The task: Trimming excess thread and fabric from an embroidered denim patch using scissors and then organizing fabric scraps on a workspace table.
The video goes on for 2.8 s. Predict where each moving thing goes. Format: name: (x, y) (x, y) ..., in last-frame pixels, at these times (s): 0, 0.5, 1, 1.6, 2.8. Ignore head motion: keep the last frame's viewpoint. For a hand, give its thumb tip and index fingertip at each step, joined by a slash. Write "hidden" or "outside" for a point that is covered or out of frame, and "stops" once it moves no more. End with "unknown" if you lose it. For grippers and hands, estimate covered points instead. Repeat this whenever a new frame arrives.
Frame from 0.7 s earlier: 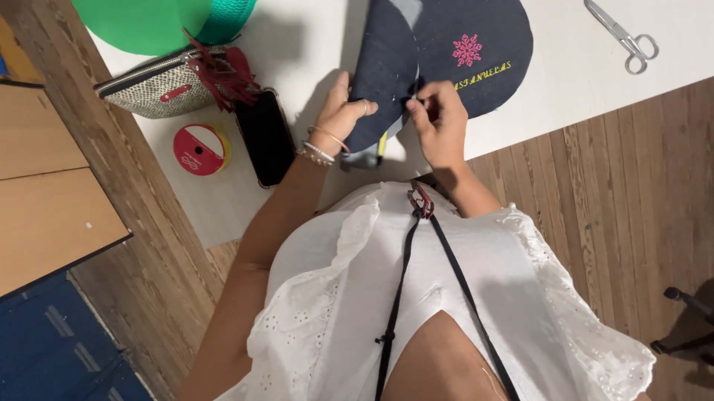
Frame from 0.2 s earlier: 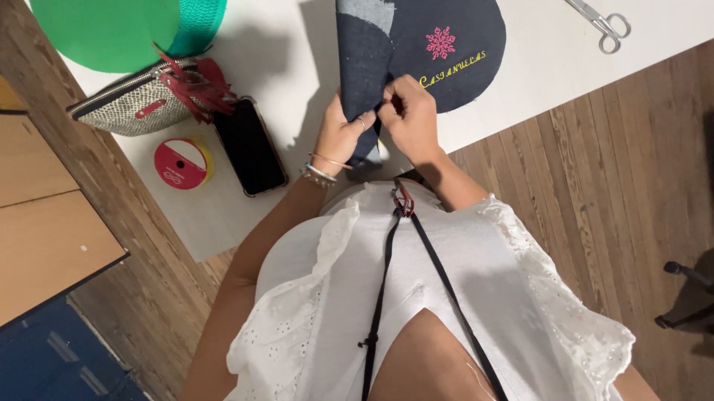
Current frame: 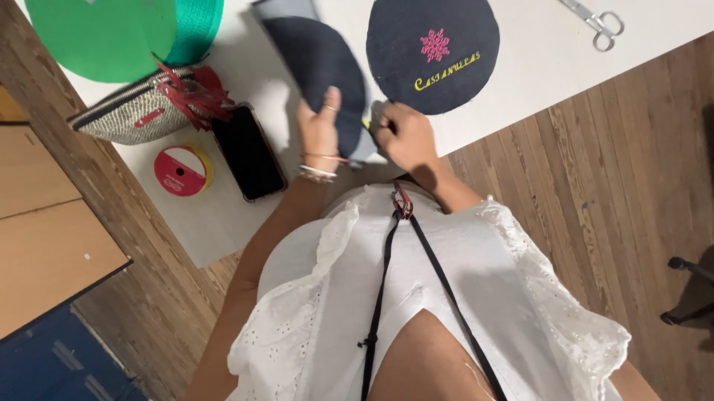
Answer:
plain round denim piece: (321, 76) (334, 44) (354, 58) stops
bundle of denim strips with yellow zipper: (318, 78) (330, 39) (361, 62) (353, 47) (360, 9)
embroidered round denim patch: (433, 47) (433, 47) (433, 47) (466, 10) (465, 13)
left hand: (334, 84)/(326, 83) (357, 110)/(351, 70) (296, 68)/(272, 35) (393, 84)/(372, 25) (344, 48)/outside
right hand: (382, 129)/(382, 128) (508, 78)/(506, 58) (452, 82)/(457, 60) (476, 50)/(474, 49) (453, 100)/(443, 102)

